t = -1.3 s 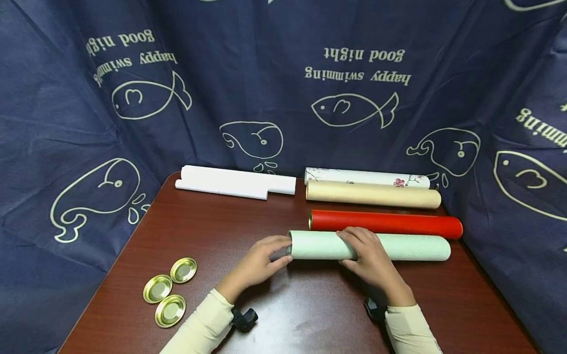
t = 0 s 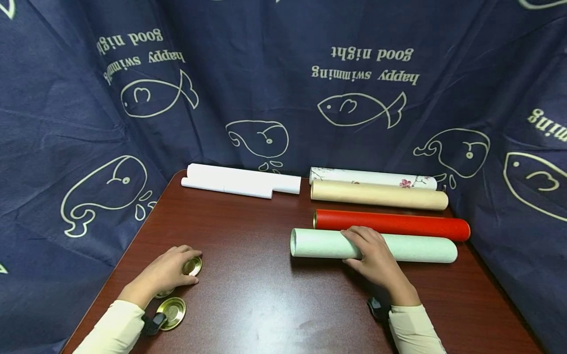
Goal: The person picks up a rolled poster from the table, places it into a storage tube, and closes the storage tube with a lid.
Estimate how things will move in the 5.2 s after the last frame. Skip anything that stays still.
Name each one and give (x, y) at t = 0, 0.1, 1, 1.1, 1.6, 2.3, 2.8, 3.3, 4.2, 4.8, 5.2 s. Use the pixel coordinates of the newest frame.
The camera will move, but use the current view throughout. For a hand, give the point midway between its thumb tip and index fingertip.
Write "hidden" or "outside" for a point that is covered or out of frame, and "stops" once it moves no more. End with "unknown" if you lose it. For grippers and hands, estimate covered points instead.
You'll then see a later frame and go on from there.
mint green tube: (374, 246) (374, 246) (374, 247) (374, 247) (371, 248) (370, 251) (377, 250) (393, 246) (397, 237) (398, 244) (398, 244)
gold metal lid: (190, 265) (192, 264) (237, 245) (253, 244) (287, 245) (289, 251) (295, 244) (312, 244) (317, 232) (317, 240) (317, 240)
left hand: (205, 268) (204, 268) (250, 247) (264, 246) (295, 248) (295, 251) (303, 243) (260, 252) (220, 242) (232, 217) (238, 201)
right hand: (349, 248) (349, 248) (349, 249) (349, 250) (346, 250) (346, 254) (350, 250) (364, 247) (410, 246) (403, 257) (407, 258)

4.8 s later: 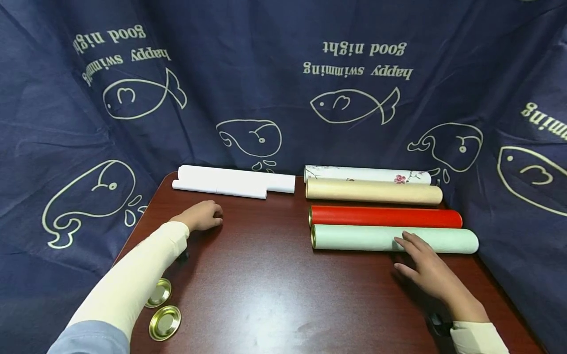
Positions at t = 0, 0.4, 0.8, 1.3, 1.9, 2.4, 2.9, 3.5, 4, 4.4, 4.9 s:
thin white rolled poster: (220, 189) (220, 189) (218, 190) (220, 189) (216, 200) (211, 204) (205, 201) (211, 205) (216, 210) stops
left hand: (226, 220) (232, 202) (226, 194) (231, 191) (227, 201) (221, 207) (217, 202) (223, 208) (228, 211) stops
right hand: (400, 254) (403, 256) (403, 259) (407, 262) (407, 246) (378, 200) (350, 185) (346, 190) (343, 192) (342, 194) (343, 181)

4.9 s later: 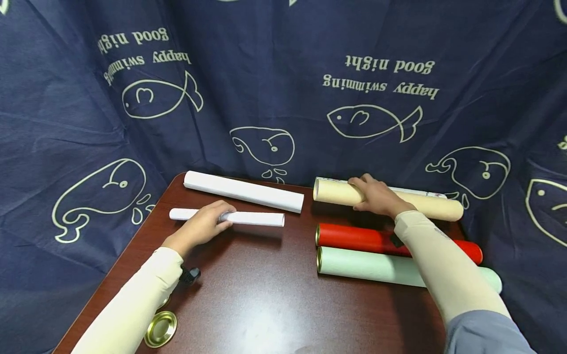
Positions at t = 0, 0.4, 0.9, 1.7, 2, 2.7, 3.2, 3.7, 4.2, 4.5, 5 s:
cream tube: (389, 200) (412, 205) (436, 263) (412, 284) (409, 278) (399, 273) (394, 274) (393, 276) stops
thin white rolled poster: (227, 217) (224, 215) (217, 220) (230, 236) (232, 237) (247, 248) (263, 255) (278, 256) (288, 256) (292, 259) (282, 261)
left hand: (238, 218) (238, 217) (230, 222) (247, 239) (249, 240) (262, 253) (277, 260) (295, 260) (305, 260) (310, 263) (272, 262)
right hand: (356, 196) (371, 201) (386, 250) (373, 273) (370, 268) (363, 269) (360, 271) (357, 272) (354, 272) stops

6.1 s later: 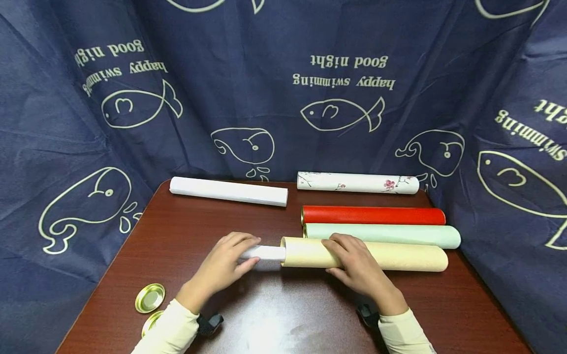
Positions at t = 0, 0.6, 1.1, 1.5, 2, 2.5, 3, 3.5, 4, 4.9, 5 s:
thin white rolled poster: (270, 253) (271, 254) (281, 258) hidden hidden hidden hidden hidden hidden hidden hidden
gold metal lid: (150, 298) (150, 298) (150, 298) (150, 298) (150, 298) (150, 298) (153, 292) (155, 286) (218, 254) (280, 252) (281, 251)
left hand: (264, 251) (261, 255) (283, 264) (273, 260) (211, 264) (176, 281) (172, 289) (170, 287) (232, 255) (289, 252) (291, 252)

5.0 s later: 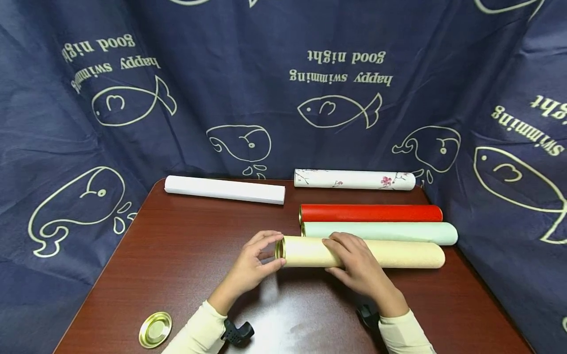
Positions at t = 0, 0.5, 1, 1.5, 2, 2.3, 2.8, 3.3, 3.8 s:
mint green tube: (380, 231) (380, 231) (380, 231) (380, 231) (374, 220) (371, 212) (365, 207) stops
cream tube: (363, 253) (363, 251) (360, 255) (380, 256) (382, 243) (381, 233) (378, 228) stops
red tube: (371, 213) (371, 213) (371, 213) (371, 213) (366, 203) (363, 195) (359, 192) stops
gold metal lid: (303, 230) (303, 230) (303, 230) (303, 230) (301, 223) (301, 214) (299, 210) stops
gold metal lid: (280, 251) (282, 248) (278, 254) (298, 256) (304, 246) (305, 234) (303, 228) stops
left hand: (290, 251) (290, 247) (290, 256) (261, 269) (216, 265) (205, 268) (181, 298) (173, 318) (176, 300)
right hand: (329, 257) (331, 253) (327, 259) (342, 258) (346, 246) (347, 235) (352, 233) (359, 227) (368, 211)

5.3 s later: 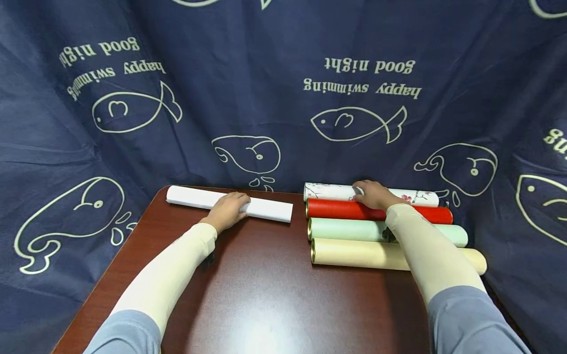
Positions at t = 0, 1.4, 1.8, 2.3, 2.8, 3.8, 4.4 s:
white floral tube: (371, 195) (372, 199) (372, 199) (373, 201) (371, 195) (416, 259) (398, 278)
thick white rolled poster: (229, 204) (199, 220) (198, 221) (198, 223) (196, 224) (197, 235) (192, 250)
left hand: (253, 208) (227, 222) (224, 224) (226, 223) (225, 225) (226, 236) (229, 249)
right hand: (359, 192) (353, 197) (352, 198) (350, 200) (350, 192) (381, 250) (373, 269)

